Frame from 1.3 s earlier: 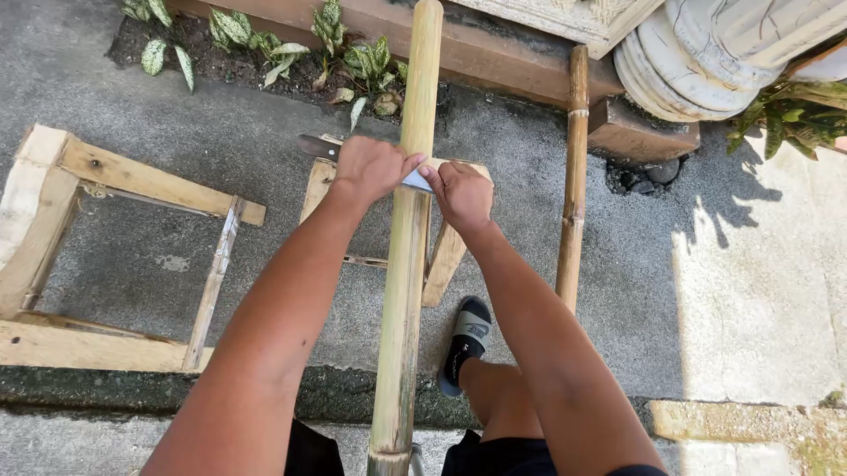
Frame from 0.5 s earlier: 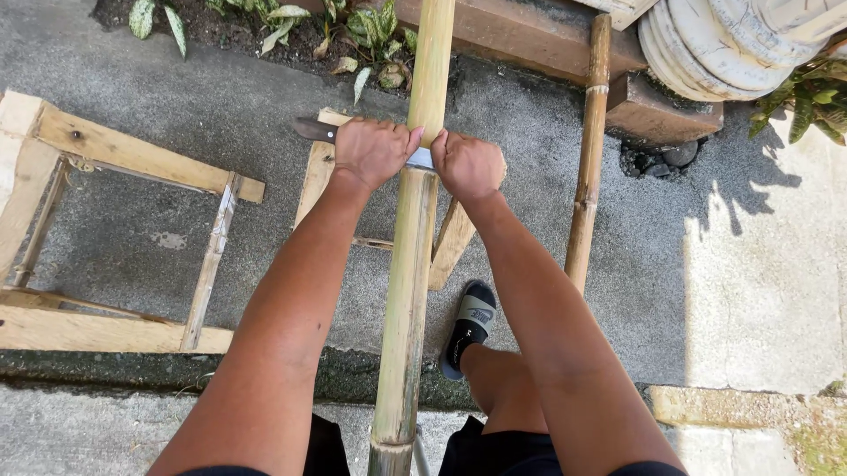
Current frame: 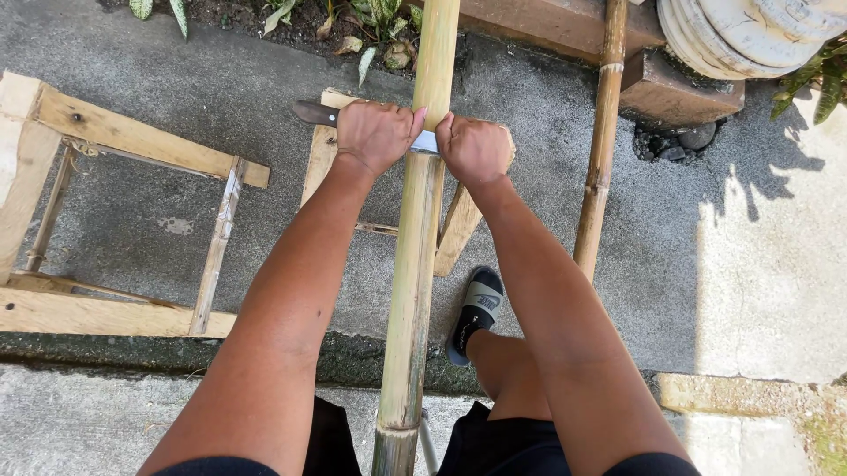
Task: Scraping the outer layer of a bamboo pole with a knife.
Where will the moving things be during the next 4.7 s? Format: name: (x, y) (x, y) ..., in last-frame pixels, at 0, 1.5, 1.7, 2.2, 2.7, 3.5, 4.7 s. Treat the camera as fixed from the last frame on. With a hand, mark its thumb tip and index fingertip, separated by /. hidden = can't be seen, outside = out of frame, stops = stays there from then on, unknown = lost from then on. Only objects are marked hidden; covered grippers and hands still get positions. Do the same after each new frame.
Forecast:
knife with dark wooden handle: (388, 132) (378, 167) (376, 181) (374, 213) (375, 228) (369, 287) (360, 366)
left hand: (423, 109)/(399, 132) (413, 145)/(391, 165) (411, 160)/(384, 185) (408, 194)/(382, 218) (406, 207)/(381, 229) (399, 269)/(374, 287) (390, 352)/(367, 368)
right hand: (447, 113)/(455, 141) (436, 152)/(445, 179) (434, 163)/(442, 190) (433, 199)/(440, 223) (433, 212)/(438, 234) (423, 275)/(431, 293) (413, 347)/(424, 365)

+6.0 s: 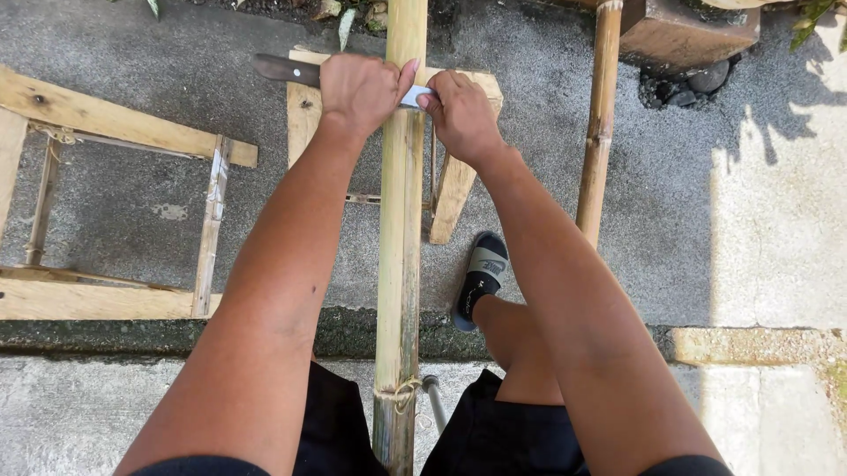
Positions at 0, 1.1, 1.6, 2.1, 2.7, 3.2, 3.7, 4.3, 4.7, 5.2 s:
knife with dark wooden handle: (368, 86) (368, 89) (366, 91) (365, 91) (366, 99) (366, 102) (367, 113) (366, 119) (366, 122) (366, 138)
left hand: (415, 63)/(385, 94) (408, 63)/(379, 100) (407, 64)/(380, 97) (407, 68)/(380, 108) (404, 71)/(378, 109) (403, 76)/(380, 115) (405, 83)/(380, 119) (402, 91)/(375, 134) (401, 96)/(377, 134) (404, 109)/(376, 150)
right hand: (418, 98)/(431, 94) (419, 97)/(431, 100) (418, 98)/(430, 101) (417, 103)/(430, 106) (417, 105)/(429, 108) (416, 106)/(429, 110) (418, 117)/(430, 118) (416, 124)/(428, 127) (416, 126)/(429, 129) (418, 141)/(430, 143)

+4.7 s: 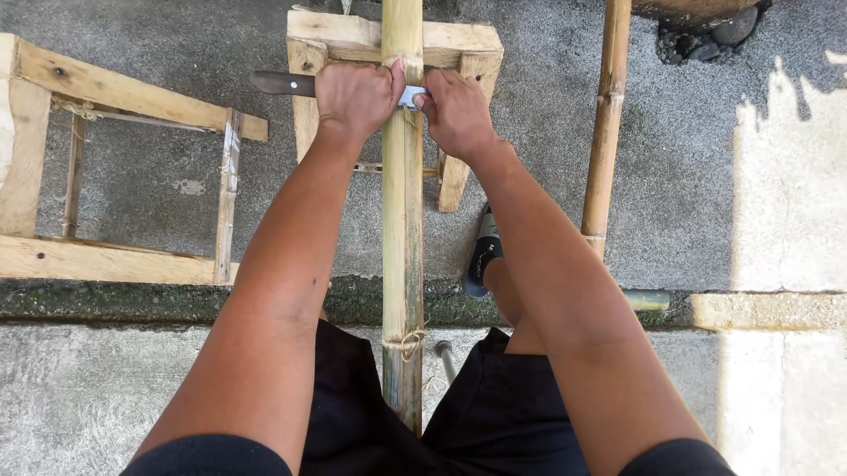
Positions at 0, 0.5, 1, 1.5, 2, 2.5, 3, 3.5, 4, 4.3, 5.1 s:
knife with dark wooden handle: (365, 91) (365, 108) (364, 118) (364, 138) (364, 136) (363, 138) (364, 143) (368, 223) (364, 274) (362, 259) (365, 143)
left hand: (400, 62)/(377, 104) (403, 76)/(376, 120) (399, 90)/(378, 123) (400, 112)/(373, 150) (396, 110)/(374, 145) (397, 112)/(373, 152) (401, 120)/(379, 151) (400, 200)/(379, 227) (392, 254)/(376, 270) (394, 237)/(374, 259) (400, 114)/(379, 140)
right hand: (417, 94)/(430, 97) (419, 109)/(431, 111) (420, 122)/(427, 120) (417, 141)/(428, 141) (415, 140)/(427, 140) (415, 140)/(426, 141) (418, 153)/(429, 151) (417, 225)/(429, 223) (412, 276)/(422, 274) (410, 268)/(422, 262) (418, 149)/(420, 141)

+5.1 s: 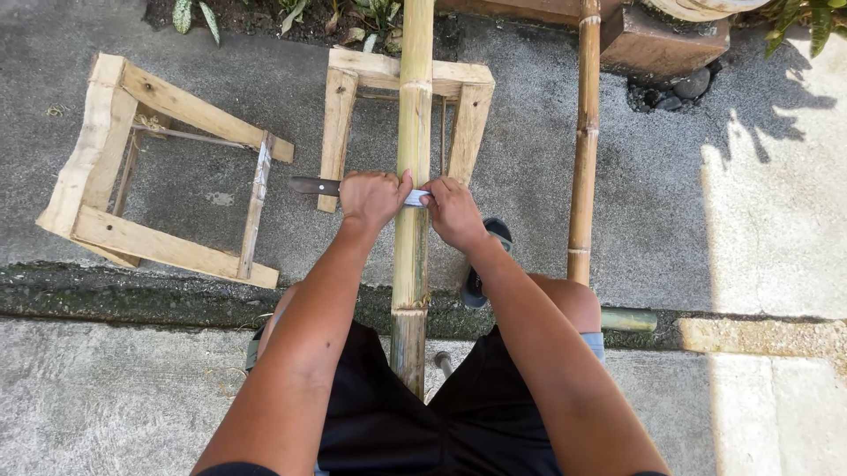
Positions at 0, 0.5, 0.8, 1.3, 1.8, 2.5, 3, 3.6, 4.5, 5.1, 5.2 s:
knife with dark wooden handle: (379, 193) (380, 200) (381, 211) (381, 251) (378, 297) (376, 276) (374, 303) (374, 287) (374, 304) (371, 307) (370, 297)
left hand: (407, 171)/(389, 193) (404, 177)/(388, 203) (404, 190)/(391, 215) (404, 230)/(390, 253) (402, 277)/(390, 299) (400, 255)/(388, 277) (396, 280)/(387, 299) (396, 264)/(386, 286) (393, 280)/(385, 302) stops
right hand: (421, 197)/(423, 192) (423, 202)/(426, 198) (425, 215)/(428, 211) (426, 254)/(428, 251) (426, 297)/(428, 295) (418, 281)/(424, 272) (418, 302)/(422, 296) (415, 293)/(420, 287) (413, 304)/(415, 299) (412, 309)/(413, 303) (412, 304)/(415, 296)

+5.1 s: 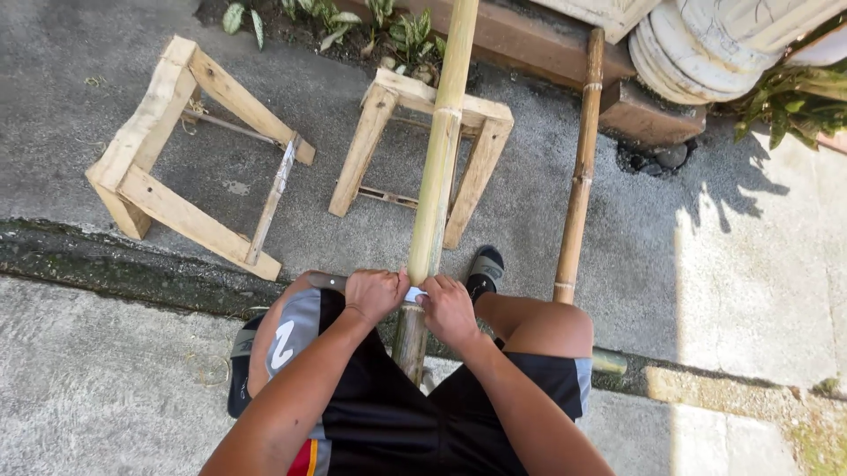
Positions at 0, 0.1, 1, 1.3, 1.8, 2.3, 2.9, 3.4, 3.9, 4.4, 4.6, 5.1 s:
knife with dark wooden handle: (381, 290) (382, 279) (414, 107) (418, 87) (418, 94) (418, 99) (416, 104) (413, 121) (407, 141) (403, 154) (402, 159) (397, 198)
left hand: (404, 266)/(391, 288) (406, 265)/(393, 285) (442, 95)/(418, 119) (443, 75)/(421, 96) (445, 78)/(426, 99) (444, 82)/(423, 108) (442, 89)/(422, 114) (440, 105)/(421, 130) (434, 124)/(416, 148) (428, 138)/(408, 162) (429, 142)/(410, 166) (425, 178)/(406, 200)
right hand: (420, 296)/(422, 290) (421, 290)/(424, 284) (450, 117)/(458, 115) (452, 98)/(460, 97) (452, 106)/(459, 105) (452, 111)/(457, 112) (451, 117)/(456, 116) (448, 133)/(454, 131) (444, 152)/(449, 149) (438, 165)/(442, 164) (439, 172)/(442, 170) (432, 210)/(436, 206)

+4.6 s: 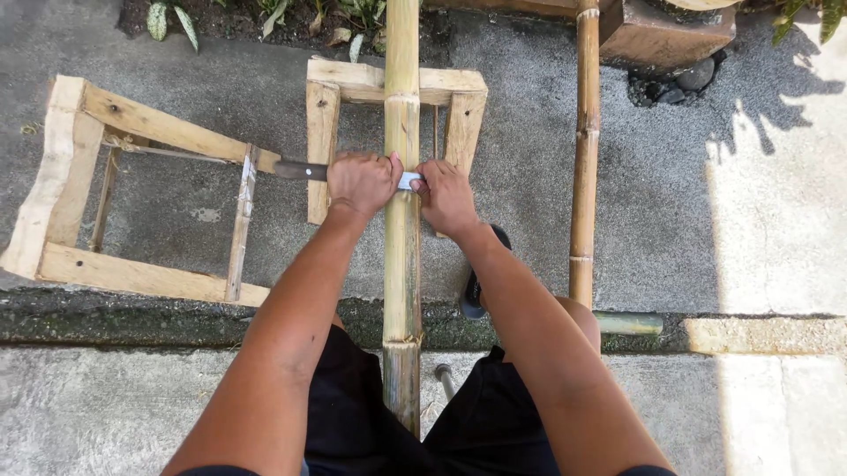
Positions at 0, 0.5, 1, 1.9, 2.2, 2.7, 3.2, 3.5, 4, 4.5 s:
knife with dark wooden handle: (369, 177) (371, 226) (371, 280) (364, 318) (364, 279) (375, 109) (372, 71) (375, 76) stops
left hand: (395, 153)/(381, 181) (396, 202)/(381, 225) (396, 258)/(381, 280) (391, 293)/(375, 317) (400, 257)/(375, 289) (415, 97)/(382, 123) (406, 50)/(383, 78) (407, 53)/(385, 82) (405, 59)/(384, 91) (405, 59)/(384, 91)
right hand: (414, 183)/(418, 178) (414, 228)/(419, 222) (414, 283)/(419, 278) (408, 321)/(416, 314) (403, 290)/(417, 283) (411, 124)/(426, 113) (412, 83)/(423, 75) (412, 90)/(425, 85) (413, 94)/(425, 89) (413, 96)/(424, 92)

